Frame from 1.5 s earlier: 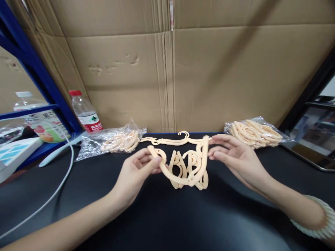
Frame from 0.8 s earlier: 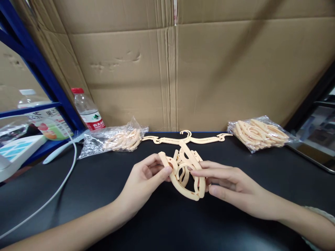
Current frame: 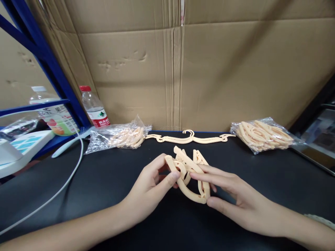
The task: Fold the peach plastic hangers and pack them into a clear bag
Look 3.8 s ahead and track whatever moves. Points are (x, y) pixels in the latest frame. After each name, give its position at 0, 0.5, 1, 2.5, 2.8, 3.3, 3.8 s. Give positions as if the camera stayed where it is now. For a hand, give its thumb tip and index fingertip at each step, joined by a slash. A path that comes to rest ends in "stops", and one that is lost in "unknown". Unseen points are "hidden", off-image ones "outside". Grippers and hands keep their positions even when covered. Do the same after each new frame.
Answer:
peach folding plastic hanger: (189, 178) (185, 187) (175, 177) (168, 158) (169, 158) (166, 162) (166, 162)
left hand: (183, 171)/(181, 175) (184, 168)/(183, 161) (174, 157)/(175, 156) (178, 185)/(174, 158) (179, 184)/(175, 158) (161, 148)/(162, 142) (161, 150)/(167, 149)
right hand: (209, 201)/(193, 175) (210, 212)/(191, 190) (209, 196)/(192, 174) (204, 191)/(194, 165) (203, 190)/(193, 164) (225, 145)/(219, 137) (220, 148)/(214, 144)

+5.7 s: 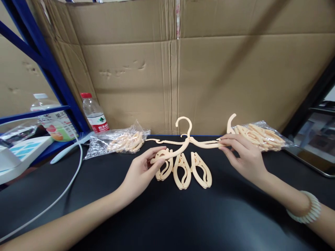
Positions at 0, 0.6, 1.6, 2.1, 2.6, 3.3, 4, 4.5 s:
peach folding plastic hanger: (188, 142) (189, 142) (187, 184) (192, 187) (190, 197) (214, 158) (217, 165) (217, 166)
left hand: (165, 159)/(166, 149) (164, 156)/(164, 151) (178, 170)/(171, 176) (182, 179)/(178, 177) (183, 175)/(179, 182) (178, 174)/(179, 163) (177, 190)/(189, 173) (174, 186)/(184, 172)
right hand: (223, 146)/(219, 145) (225, 144)/(224, 139) (205, 188)/(197, 185) (206, 195)/(188, 185) (203, 215)/(184, 197) (215, 155)/(205, 151) (211, 164)/(211, 163) (210, 172)/(205, 160)

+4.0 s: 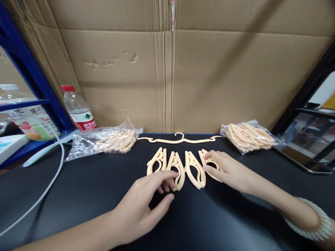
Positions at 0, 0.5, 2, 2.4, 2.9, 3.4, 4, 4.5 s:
peach folding plastic hanger: (211, 165) (211, 166) (206, 157) stops
peach folding plastic hanger: (183, 140) (183, 140) (183, 140) (184, 139) (185, 136) (182, 130) (178, 134) (180, 137)
left hand: (169, 195)/(182, 176) (167, 190)/(177, 175) (155, 151)/(157, 148) (158, 161)/(163, 158) (155, 158)/(158, 157) (145, 143)/(141, 136) (162, 164)/(161, 143) (158, 155)/(158, 158)
right hand: (205, 165)/(205, 163) (204, 173)/(199, 161) (206, 141)/(200, 138) (206, 140)/(204, 143) (208, 138)/(205, 140) (210, 135)/(207, 136) (214, 142)/(211, 143) (215, 141)/(211, 141)

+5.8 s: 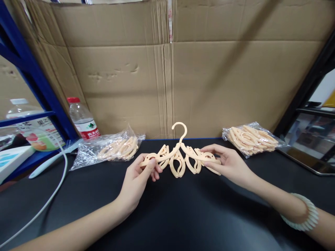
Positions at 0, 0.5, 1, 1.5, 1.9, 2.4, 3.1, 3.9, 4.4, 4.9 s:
peach folding plastic hanger: (180, 146) (184, 165) (186, 190) (188, 189) (189, 201) (190, 202) (193, 204) (195, 200) (193, 192) (192, 173)
peach folding plastic hanger: (177, 164) (177, 164) (177, 164) (177, 164) (177, 164) (177, 164) (177, 164) (177, 164) (176, 161) (176, 157)
left hand: (157, 159)/(157, 163) (163, 163)/(160, 165) (176, 177)/(171, 181) (179, 179)/(174, 180) (183, 182)/(177, 181) (181, 182)/(177, 181) (183, 207)/(194, 195) (187, 224)/(195, 189) (180, 208)/(189, 183) (179, 199)/(183, 177)
right hand: (203, 163)/(201, 152) (216, 144)/(217, 145) (195, 180)/(194, 183) (191, 187)/(198, 191) (189, 195)/(181, 200) (190, 189)/(182, 176) (199, 189)/(189, 178) (198, 198)/(191, 193) (198, 220)/(187, 204) (195, 190)/(188, 180)

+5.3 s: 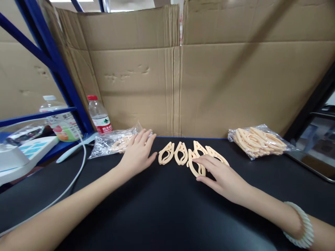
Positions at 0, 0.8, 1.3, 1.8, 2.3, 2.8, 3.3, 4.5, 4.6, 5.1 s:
empty clear plastic bag: (113, 142) (114, 143) (197, 179) (185, 182) (194, 189) (197, 188) (188, 173) (196, 205) (198, 206) (194, 205)
left hand: (155, 151)/(156, 137) (139, 144)/(147, 143) (185, 228)/(194, 226) (161, 151)/(157, 147) (163, 168)/(154, 169) (161, 170)/(157, 170) (162, 145)/(159, 151) (171, 160)/(167, 160) (171, 160)/(168, 161) (171, 154)/(165, 162)
right hand: (199, 176)/(192, 162) (202, 173)/(198, 168) (216, 151)/(210, 148) (207, 164)/(203, 156) (210, 162)/(207, 157) (213, 158)/(212, 153) (218, 156)/(218, 156) (209, 153)/(216, 161) (210, 152)/(216, 160) (208, 155)/(212, 158)

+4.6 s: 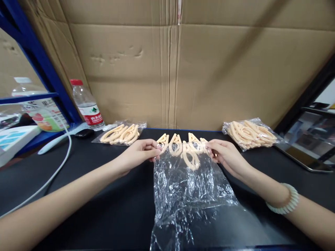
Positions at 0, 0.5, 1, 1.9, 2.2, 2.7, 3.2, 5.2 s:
peach folding plastic hanger: (209, 149) (209, 149) (209, 149) (212, 150) (212, 152) (230, 169) (237, 187) hidden
empty clear plastic bag: (191, 197) (187, 196) (186, 183) (175, 173) (178, 177) (182, 183) (184, 183) (181, 194)
left hand: (165, 152)/(161, 152) (165, 145)/(158, 153) (158, 139)/(155, 147) (176, 189)/(182, 166) (176, 193)/(186, 176) (180, 207)/(196, 187) (168, 226)/(188, 207) (175, 241)/(188, 213)
right hand: (205, 143)/(210, 151) (203, 146)/(207, 150) (202, 147)/(198, 150) (213, 143)/(207, 140) (212, 147)/(202, 144) (230, 158)/(225, 156) (261, 223)/(241, 195) unknown

